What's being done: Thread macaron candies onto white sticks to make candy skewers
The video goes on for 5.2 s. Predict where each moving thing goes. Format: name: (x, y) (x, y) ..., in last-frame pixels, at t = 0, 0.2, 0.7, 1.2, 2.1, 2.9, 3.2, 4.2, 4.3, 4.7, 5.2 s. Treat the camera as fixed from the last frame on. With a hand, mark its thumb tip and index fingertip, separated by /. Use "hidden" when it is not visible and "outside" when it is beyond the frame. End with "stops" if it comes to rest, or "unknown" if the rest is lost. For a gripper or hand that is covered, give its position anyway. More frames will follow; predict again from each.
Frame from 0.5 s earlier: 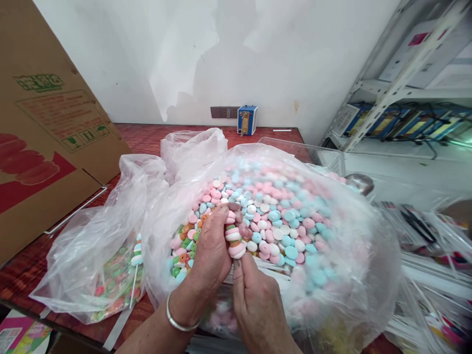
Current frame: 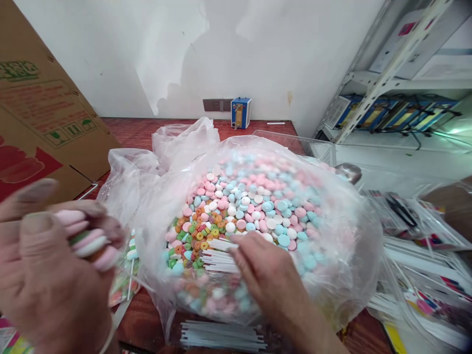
candy skewer with pink and white macarons: (179, 235) (162, 237) (123, 243) stops
white skewer stick: hidden hidden hidden (269, 225) (231, 217) (253, 228) (238, 227) (239, 237) (243, 242) (239, 229) (226, 229)
pink macaron candy: (177, 218) (162, 222) (130, 229) stops
pink and white macaron candy: hidden hidden hidden hidden (213, 213) (232, 224) (223, 213) (235, 224) (240, 230) (233, 223) (220, 224)
right hand: (233, 248)/(228, 247) (260, 238)/(257, 240) (247, 247)/(243, 252) (264, 234)/(259, 233) (232, 227)/(237, 237) (236, 227)/(236, 230) (247, 247)/(241, 249) (243, 248)/(240, 260) (246, 246)/(242, 257) (242, 236)/(243, 245) (232, 236)/(234, 240)

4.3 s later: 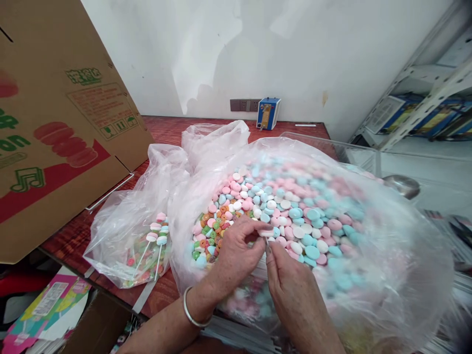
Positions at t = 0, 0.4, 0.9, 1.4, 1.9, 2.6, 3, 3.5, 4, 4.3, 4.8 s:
white skewer stick: (268, 246) (263, 232) (250, 230) (259, 233) (259, 238) (263, 244) (266, 237) (270, 237) (272, 201) (274, 203) (275, 205)
pink and white macaron candy: (266, 233) (257, 225) (245, 225) (254, 226) (255, 231) (258, 238) (261, 231) (268, 234) (269, 197) stops
yellow gummy ring: hidden hidden hidden hidden hidden (248, 229) (254, 225) (264, 229) (263, 193) stops
left hand: (261, 238)/(275, 229) (222, 216)/(231, 212) (234, 216)/(232, 215) (236, 221)/(241, 219) (245, 226)/(248, 213) (249, 227)/(248, 229) (257, 221)/(260, 220) (271, 227)/(269, 239) (265, 210)/(271, 213) (263, 210)/(267, 214) (262, 214)/(264, 213)
right hand: (271, 251)/(266, 261) (266, 239)/(267, 249) (257, 238)/(258, 243) (264, 238)/(259, 247) (266, 244)/(262, 254) (269, 249)/(266, 265) (275, 252)/(261, 236) (277, 242)/(270, 254) (280, 207)/(271, 205) (282, 208)/(272, 203) (278, 209)/(273, 209)

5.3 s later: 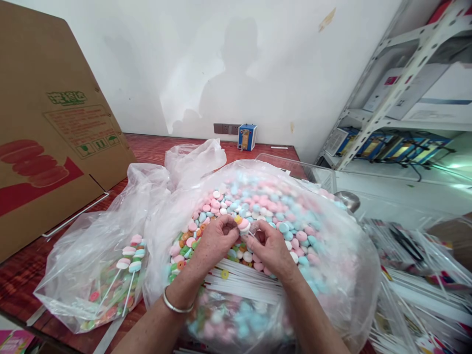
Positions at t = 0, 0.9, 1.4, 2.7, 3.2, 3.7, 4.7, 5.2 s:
white skewer stick: (249, 231) (262, 232) (254, 250) (250, 251) (253, 256) (235, 255) (222, 260) (220, 259)
pink and white macaron candy: (244, 225) (258, 222) (252, 242) (247, 244) (250, 249) (234, 254) (227, 259) (224, 262)
yellow gummy ring: (239, 219) (254, 218) (248, 234) (245, 235) (248, 243) hidden hidden (218, 257)
blue and white macaron candy: (246, 231) (250, 233) (234, 220) (241, 226) (245, 235) (235, 244) (218, 258) (211, 251)
left hand: (239, 230)/(239, 232) (250, 232)/(251, 226) (238, 222)/(234, 217) (244, 234)/(243, 225) (239, 221)/(249, 226) (226, 235)/(240, 242) (200, 263)/(201, 265) (199, 241)/(200, 241)
right hand: (245, 234)/(249, 236) (252, 235)/(253, 238) (254, 254)/(256, 275) (248, 250)/(246, 271) (251, 263)/(249, 270) (236, 266)/(234, 281) (239, 269)/(234, 279) (230, 266)/(235, 286)

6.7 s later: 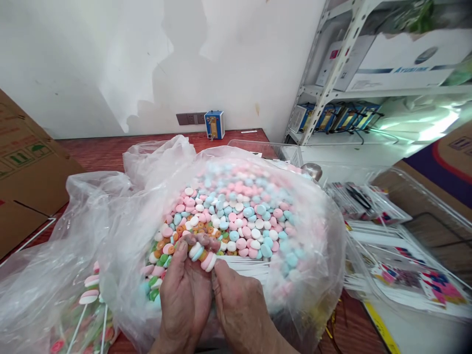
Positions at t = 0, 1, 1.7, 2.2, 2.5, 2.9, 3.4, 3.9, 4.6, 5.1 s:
white skewer stick: (206, 259) (230, 214) (243, 219) (245, 217) (244, 223) (243, 255) (241, 255) (240, 254) (224, 255) (211, 258)
pink and white macaron candy: (209, 262) (230, 213) (243, 219) (245, 220) (244, 229) (245, 261) (244, 261) (241, 260) (228, 262) (214, 267)
yellow gummy ring: (204, 257) (227, 211) (241, 212) (244, 213) (243, 221) (239, 254) (238, 254) (237, 253) (224, 255) hidden
blue and white macaron candy: (196, 252) (223, 207) (239, 206) (242, 206) (240, 213) (234, 247) (233, 246) (233, 246) (219, 247) (209, 254)
orange gummy ring: hidden (219, 204) (237, 200) (240, 200) (237, 207) (229, 240) (228, 241) (227, 239) (215, 241) (158, 263)
pink and blue macaron candy: hidden hidden (231, 237) (231, 236) (223, 229) (219, 227) (219, 227) (223, 230) (212, 233) (203, 240)
left hand: (184, 239)/(194, 241) (220, 224)/(225, 224) (232, 240)/(227, 227) (235, 240)/(234, 226) (229, 232)/(224, 224) (223, 231)/(218, 223) (225, 233)/(217, 222) (225, 238)/(221, 226) (210, 221)/(211, 223) (197, 233)/(206, 233)
right hand: (215, 274)/(209, 280) (233, 224)/(235, 231) (234, 231)/(235, 234) (235, 232)/(235, 231) (241, 240)/(242, 257) (247, 271)/(243, 294) (247, 268)/(240, 291) (241, 271)/(239, 295) (227, 273)/(224, 287) (225, 277)/(216, 281)

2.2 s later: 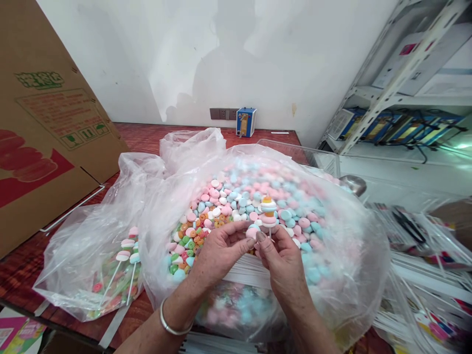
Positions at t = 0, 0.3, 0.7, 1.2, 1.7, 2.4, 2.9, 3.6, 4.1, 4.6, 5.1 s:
white skewer stick: (268, 218) (267, 224) (260, 255) (259, 255) (257, 253) (242, 250) (230, 249) (97, 270) (121, 265) (135, 262) (135, 262)
white skewer stick: hidden hidden hidden hidden hidden hidden hidden hidden hidden (296, 232) (286, 237)
pink and white macaron candy: (269, 221) (268, 230) (265, 262) (263, 261) (260, 260) (246, 258) (232, 258) (106, 273) hidden hidden hidden
yellow gummy ring: (269, 213) (267, 222) (258, 253) (258, 253) (256, 251) (242, 250) hidden hidden hidden hidden hidden
blue and white macaron candy: (268, 206) (265, 213) (254, 245) (253, 244) (253, 244) (239, 241) (230, 245) (92, 262) hidden hidden hidden
orange gummy ring: (267, 200) (263, 206) (250, 237) (249, 237) (248, 235) (236, 235) (185, 242) (84, 256) hidden hidden hidden
pink and blue macaron candy: (252, 233) (245, 225) (241, 222) (240, 222) (244, 226) (235, 226) (226, 231) (76, 244) hidden hidden hidden
left hand: (257, 238)/(255, 225) (251, 229)/(246, 220) (245, 227)/(240, 218) (246, 229)/(239, 217) (245, 234)/(242, 222) (235, 215)/(235, 217) (222, 223)/(230, 225) (76, 246)/(73, 224) (139, 227)/(145, 228) (225, 227)/(233, 226) (250, 233)/(261, 236)
right hand: (258, 230)/(256, 230) (263, 240)/(260, 257) (266, 271)/(256, 292) (266, 268)/(254, 289) (259, 270)/(252, 292) (243, 268)/(238, 280) (242, 271)/(232, 272) (213, 275)/(211, 282) (248, 253)/(246, 260) (295, 236)/(294, 238) (282, 240)/(278, 245)

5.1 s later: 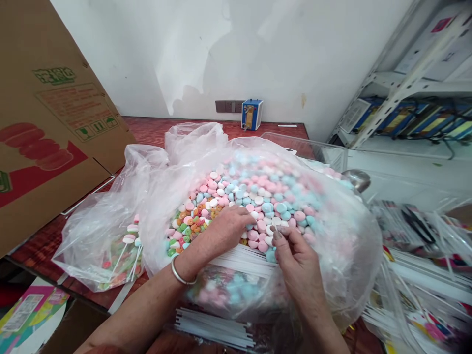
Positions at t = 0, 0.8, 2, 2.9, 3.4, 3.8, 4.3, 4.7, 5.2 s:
white skewer stick: (279, 229) (273, 231) (250, 235) (231, 227) (229, 226) (226, 223) (229, 224) (227, 225) (239, 231)
pink and blue macaron candy: hidden (253, 227) (245, 220) (226, 223) (224, 221) (223, 220) (225, 219) (221, 220) (237, 227)
left hand: (246, 225)/(256, 227) (253, 221)/(258, 219) (248, 225)/(250, 213) (207, 217)/(212, 217) (206, 216)/(209, 217) (206, 213)/(209, 214) (206, 206)/(208, 208) (212, 206)/(212, 210) (236, 219)/(236, 226)
right hand: (274, 232)/(271, 236) (255, 232)/(255, 230) (250, 246)/(246, 266) (243, 235)/(240, 240) (238, 230)/(238, 239) (239, 230)/(235, 236) (232, 225)/(232, 239) (231, 230)/(225, 234) (240, 233)/(235, 247)

